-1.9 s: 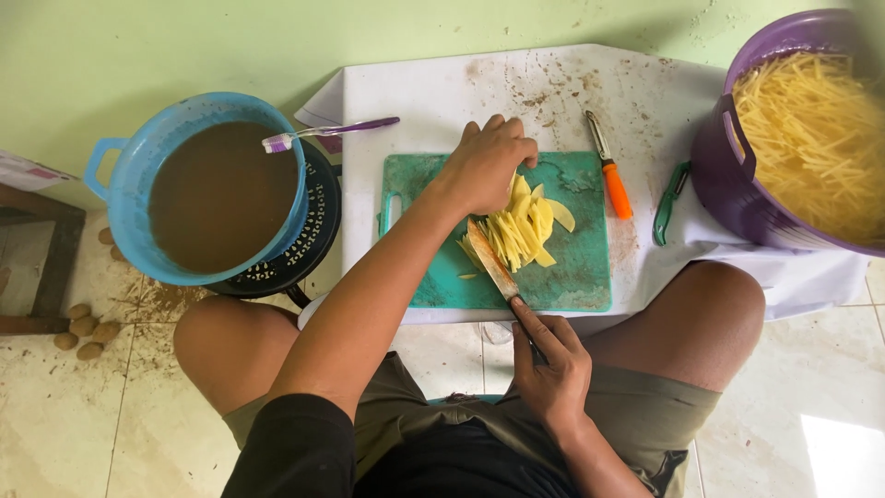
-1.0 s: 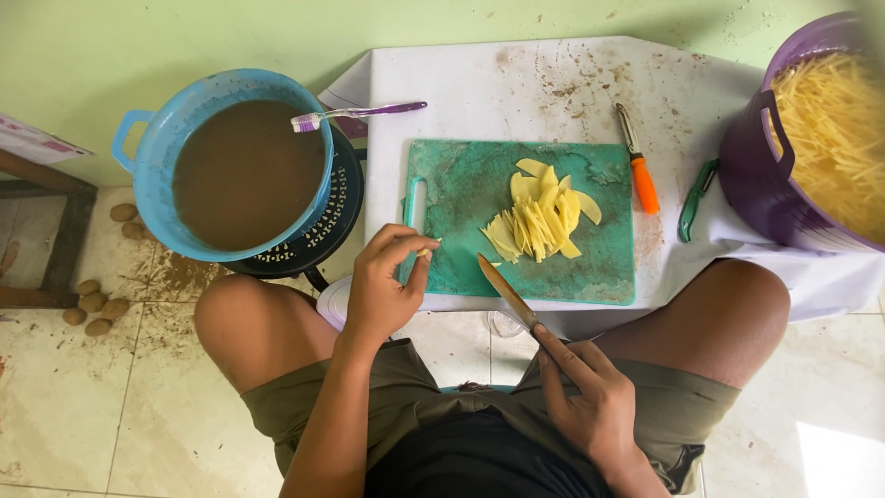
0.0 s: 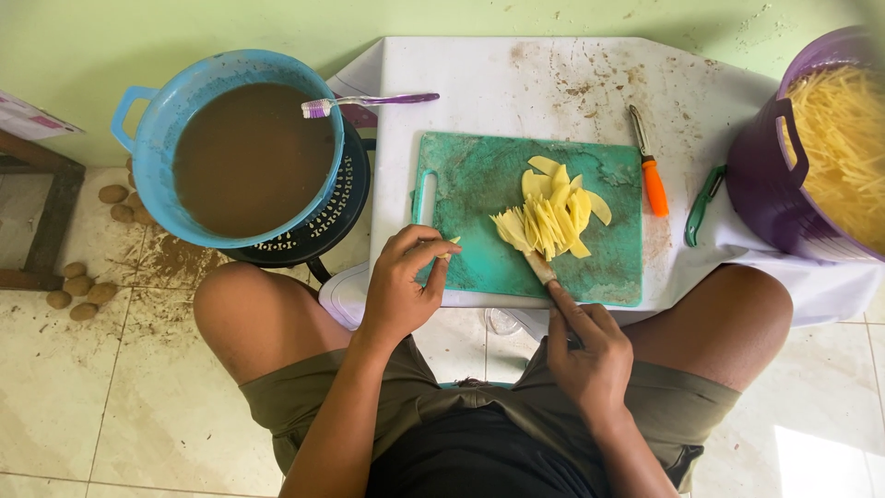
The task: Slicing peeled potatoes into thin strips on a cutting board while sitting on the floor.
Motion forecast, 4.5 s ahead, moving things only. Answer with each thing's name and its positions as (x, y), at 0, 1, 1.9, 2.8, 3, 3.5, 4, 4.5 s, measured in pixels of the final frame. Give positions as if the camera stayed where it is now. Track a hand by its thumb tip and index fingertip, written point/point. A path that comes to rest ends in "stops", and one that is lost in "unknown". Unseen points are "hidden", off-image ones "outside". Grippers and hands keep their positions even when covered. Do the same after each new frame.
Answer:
black-handled kitchen knife: (543, 271) (586, 257) (598, 271) (588, 260) (589, 271) (515, 279) (553, 263) (508, 278)
pile of cut potato strips: (549, 214) (550, 206) (581, 215) (562, 207) stops
thin potato slice: (449, 246) (471, 247) (471, 247) (478, 255) (480, 257) (483, 245) (485, 243) (489, 252)
left hand: (445, 261)/(456, 252) (503, 276)/(511, 256) (603, 255)/(583, 210) (545, 246)/(544, 221) (486, 255)/(488, 234) (471, 254)/(477, 246) (474, 256)/(481, 254) (475, 257)/(483, 243)
right hand: (558, 317)/(556, 286) (608, 301)/(604, 271) (606, 303)/(608, 276) (592, 303)/(597, 276) (593, 308)/(598, 277) (531, 324)/(532, 289) (564, 308)/(567, 274) (525, 327)/(520, 287)

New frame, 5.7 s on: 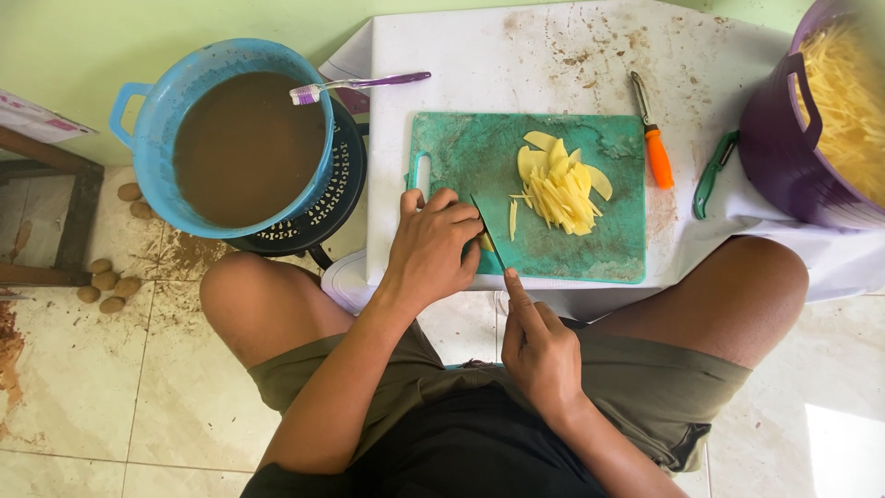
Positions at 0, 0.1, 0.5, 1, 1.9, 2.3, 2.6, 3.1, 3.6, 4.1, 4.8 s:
right hand: (519, 311)/(512, 270) (518, 313)/(511, 270) (516, 315)/(507, 271) (526, 297)/(512, 260) (520, 296)/(508, 258) (515, 302)/(502, 265) (515, 294)/(501, 258) (514, 304)/(503, 267) (521, 296)/(510, 258) (509, 295)/(498, 258) (510, 296)/(496, 260)

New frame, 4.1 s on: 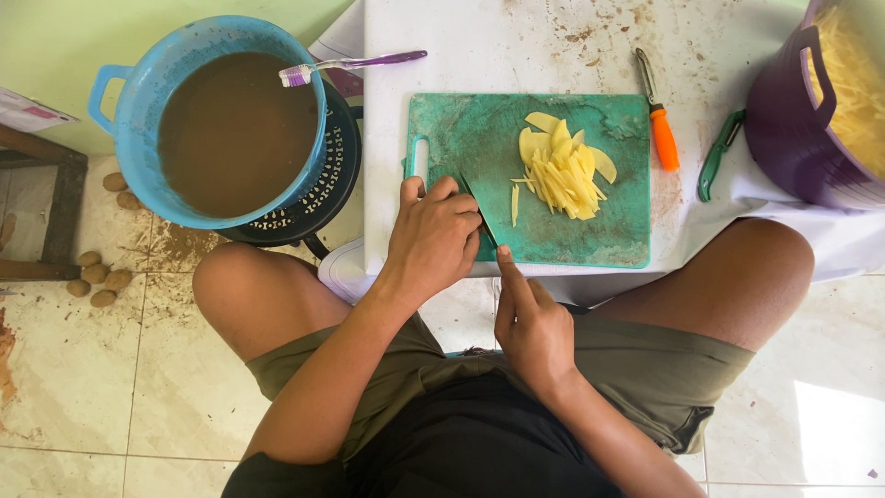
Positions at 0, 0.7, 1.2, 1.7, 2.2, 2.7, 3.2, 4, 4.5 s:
black-handled kitchen knife: (492, 238) (489, 241) (494, 248) (506, 234) (540, 221) (552, 223) (566, 240) (620, 226) (608, 228)
thin potato slice: (530, 142) (530, 142) (530, 142) (530, 142) (530, 142) (530, 142) (530, 142) (524, 160) (516, 163)
left hand: (475, 221)/(471, 233) (470, 227)/(471, 234) (464, 231)/(469, 235) (466, 229)/(470, 234) (521, 245)/(519, 210) (538, 255)/(549, 204) (515, 191)/(540, 158) (520, 165)/(530, 145) (505, 175)/(500, 160)
right hand: (510, 285)/(498, 248) (511, 287)/(496, 251) (512, 293)/(498, 255) (524, 277)/(513, 244) (554, 262)/(543, 241) (563, 263)/(546, 243) (571, 273)/(574, 243) (617, 273)/(624, 244) (609, 272)/(614, 243)

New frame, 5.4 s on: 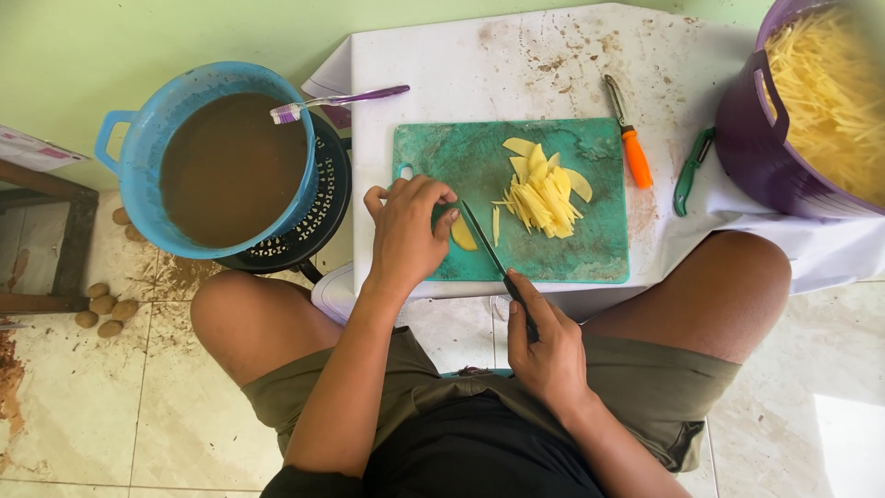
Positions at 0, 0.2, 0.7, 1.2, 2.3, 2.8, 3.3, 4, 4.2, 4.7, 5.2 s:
black-handled kitchen knife: (498, 264) (491, 262) (490, 263) (483, 250) (486, 259) (497, 253) (486, 259) (491, 249) (484, 254) stops
left hand: (455, 217)/(455, 208) (460, 236)/(464, 236) (452, 236)/(462, 238) (457, 232)/(461, 239) (458, 230)/(461, 240) (452, 230)/(458, 241) (449, 230)/(458, 242) stops
right hand: (518, 304)/(508, 268) (511, 303)/(498, 269) (507, 314)/(501, 272) (503, 299)/(492, 261) (503, 302)/(491, 266) (513, 299)/(504, 262) (503, 303)/(492, 266) (509, 292)/(497, 256) (502, 299)/(491, 263) stops

